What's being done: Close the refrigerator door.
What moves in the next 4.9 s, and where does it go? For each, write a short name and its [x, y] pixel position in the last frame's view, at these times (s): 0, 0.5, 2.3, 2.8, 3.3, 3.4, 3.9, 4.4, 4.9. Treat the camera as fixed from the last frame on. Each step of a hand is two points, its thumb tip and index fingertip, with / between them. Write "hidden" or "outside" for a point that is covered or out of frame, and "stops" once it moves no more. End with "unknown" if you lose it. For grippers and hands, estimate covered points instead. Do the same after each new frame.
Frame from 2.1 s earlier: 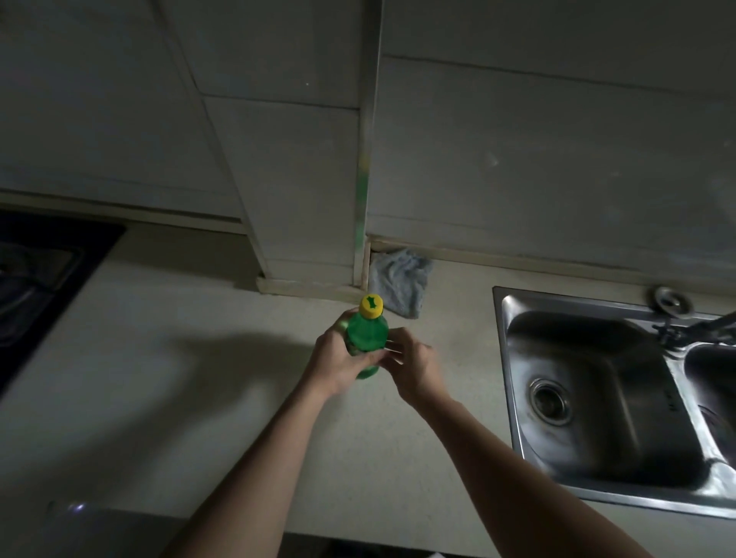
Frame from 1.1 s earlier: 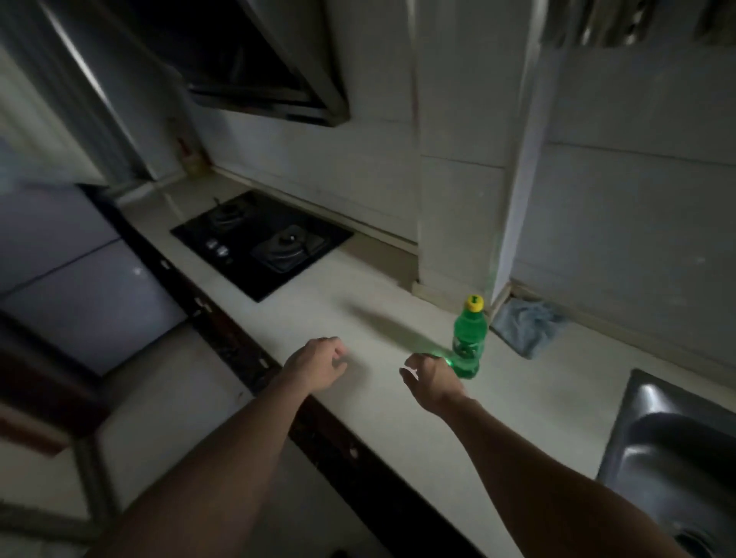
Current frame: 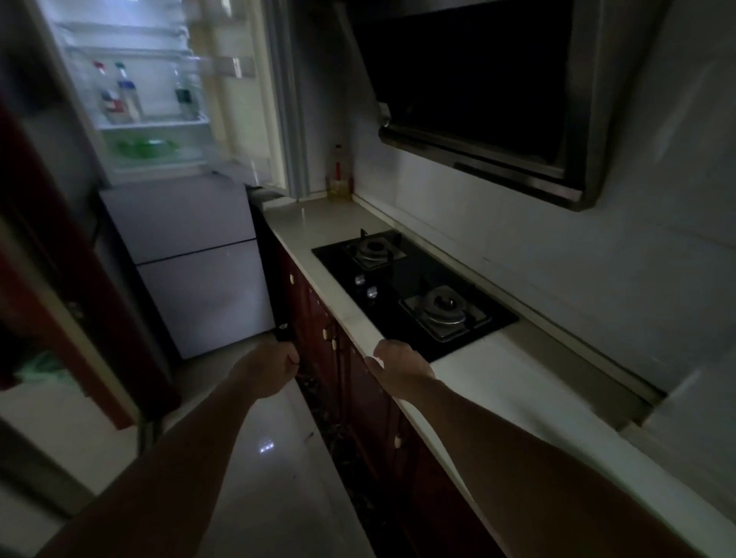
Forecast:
white upper refrigerator door: [244, 92] [244, 92] [264, 96] [257, 107] [191, 93] [178, 92] [144, 76] [132, 56] [135, 62]
left hand: [292, 364]/[292, 358] [261, 289]/[262, 294] unknown
right hand: [367, 355]/[379, 355] [333, 278]/[340, 279] [296, 87]/[301, 95] [272, 88]/[281, 94] [189, 95]/[204, 101] [172, 97]/[188, 103] [112, 102]/[134, 102] [81, 110]/[104, 80] [65, 114]/[86, 78]

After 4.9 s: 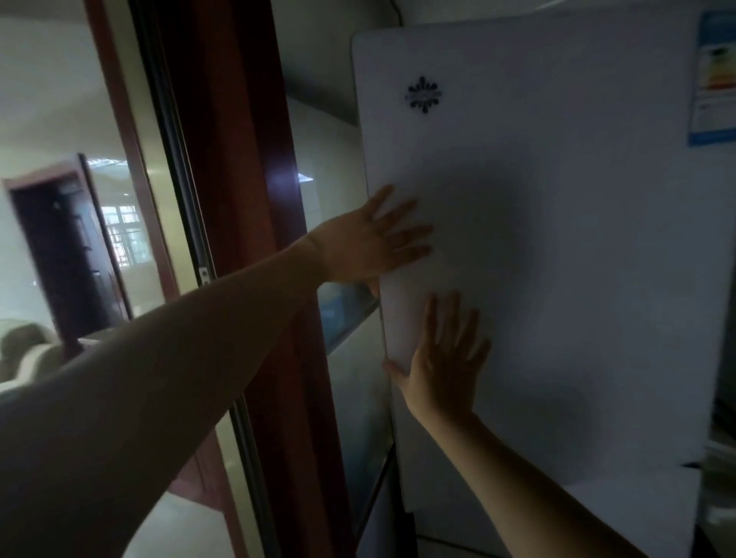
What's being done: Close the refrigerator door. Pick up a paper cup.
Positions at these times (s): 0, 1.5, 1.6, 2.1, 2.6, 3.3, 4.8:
white upper refrigerator door: [546, 265] [517, 239] [516, 241] [513, 262] [513, 262] [513, 262] hidden
left hand: [378, 259]/[422, 235] [413, 270]/[435, 205] [413, 270]/[435, 204] [432, 272]/[424, 265] [443, 390]/[446, 374] [524, 438]/[536, 434] unknown
right hand: [383, 367]/[439, 301] [437, 326]/[448, 273] [437, 325]/[448, 274] [462, 278]/[471, 268] [509, 386]/[518, 369] [606, 470]/[627, 447] unknown

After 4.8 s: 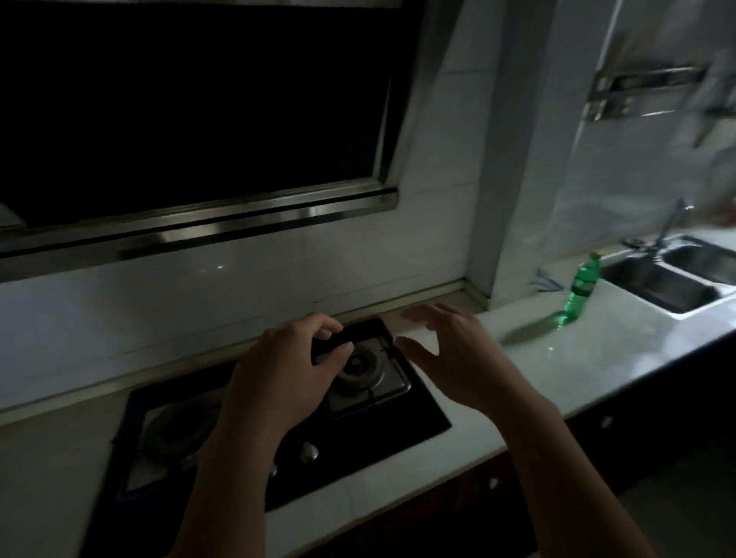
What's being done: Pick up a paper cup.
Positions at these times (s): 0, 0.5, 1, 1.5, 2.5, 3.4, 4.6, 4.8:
left hand: [352, 341]/[341, 329] [477, 319]/[473, 308] [661, 271]/[641, 264] outside/[730, 241] outside outside outside outside
right hand: [396, 335]/[398, 310] [539, 331]/[546, 315] [725, 282]/[728, 270] outside outside outside outside outside

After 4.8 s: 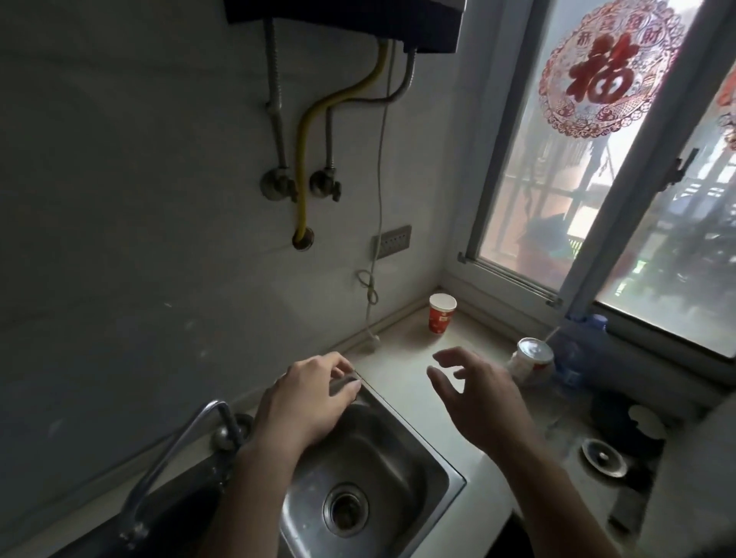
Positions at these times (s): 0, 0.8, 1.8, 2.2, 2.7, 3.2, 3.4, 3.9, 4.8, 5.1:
red paper cup: [440, 313] [440, 313] [450, 310] [436, 333] [237, 463] outside outside hidden hidden hidden
left hand: [360, 379]/[350, 371] [426, 328]/[422, 324] [429, 329]/[422, 307] [443, 348]/[421, 315] [249, 511]/[187, 468] outside unknown
right hand: [428, 369]/[432, 357] [457, 327]/[460, 325] [447, 309]/[461, 299] [433, 334]/[445, 320] [218, 502]/[247, 428] outside outside unknown

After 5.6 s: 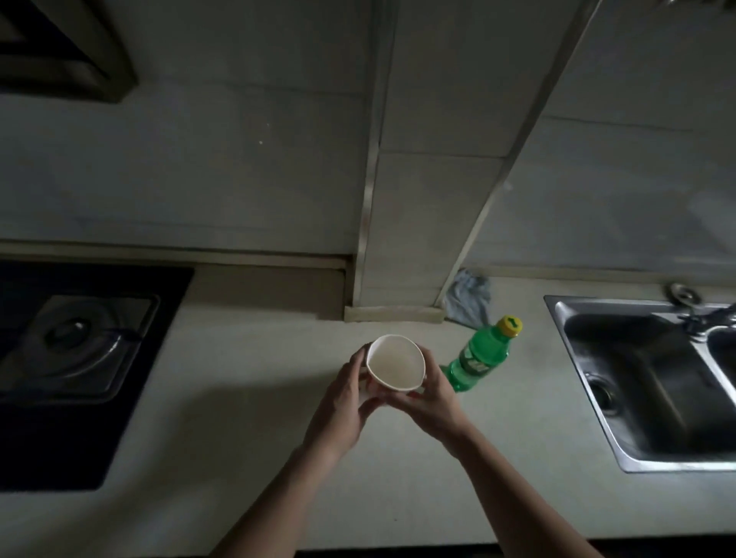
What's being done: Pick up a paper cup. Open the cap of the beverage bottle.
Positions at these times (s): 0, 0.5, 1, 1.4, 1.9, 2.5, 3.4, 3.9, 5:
green soda bottle: [480, 357] [480, 357] [480, 357] [480, 357] [480, 357] [478, 353] [482, 392] [454, 416] [449, 383]
red paper cup: [393, 367] [365, 372] stops
yellow bottle cap: [509, 327] [509, 327] [509, 327] [509, 327] [509, 327] [503, 327] [489, 356] [421, 384] [427, 358]
left hand: [387, 395]/[368, 344] [359, 397]/[348, 352] [347, 384]/[350, 379] [333, 415]/[318, 384] [452, 413]/[449, 401] [490, 373]/[486, 345] [489, 354]/[474, 348] [438, 370]/[418, 369] [431, 340]/[415, 359]
right hand: [379, 394]/[401, 349] [347, 395]/[380, 357] [347, 399]/[383, 358] [402, 416]/[412, 381] [496, 406]/[510, 391] [482, 372]/[490, 340] [478, 419]/[486, 374] [429, 439]/[447, 396] [438, 402]/[448, 364]

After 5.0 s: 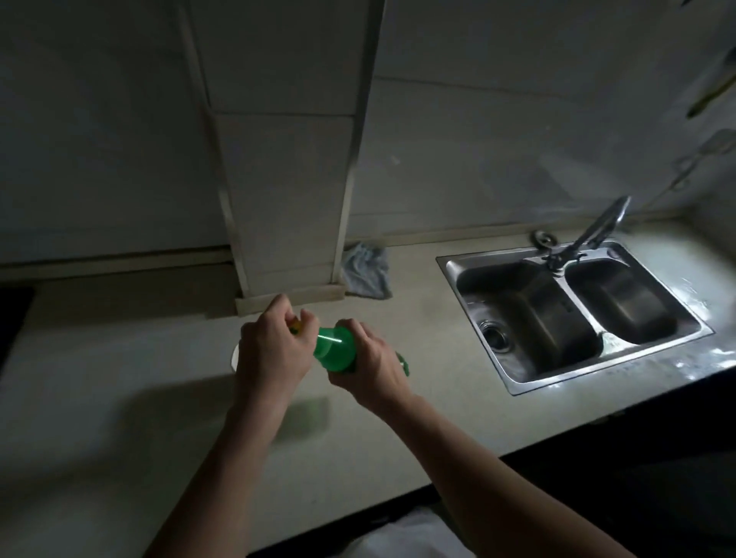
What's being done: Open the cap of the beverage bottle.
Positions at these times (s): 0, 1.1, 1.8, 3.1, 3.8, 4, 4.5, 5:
green soda bottle: [343, 351] [346, 354] [341, 358] [337, 351] [323, 341] [322, 342] [311, 352] [313, 343]
yellow bottle cap: [296, 324] [303, 346] [291, 351] [288, 312] [264, 308] [256, 312] [261, 305] [260, 299]
left hand: [307, 308]/[294, 331] [328, 333]/[298, 345] [314, 336]/[291, 352] [307, 313]/[313, 297] [290, 303]/[285, 290] [284, 304]/[278, 293] [273, 308]/[280, 285] [268, 296]/[269, 280]
right hand: [332, 371]/[336, 331] [331, 380]/[333, 337] [324, 389]/[326, 342] [312, 373]/[314, 336] [297, 366]/[301, 323] [298, 367]/[300, 324] [288, 376]/[284, 341] [281, 367]/[289, 323]

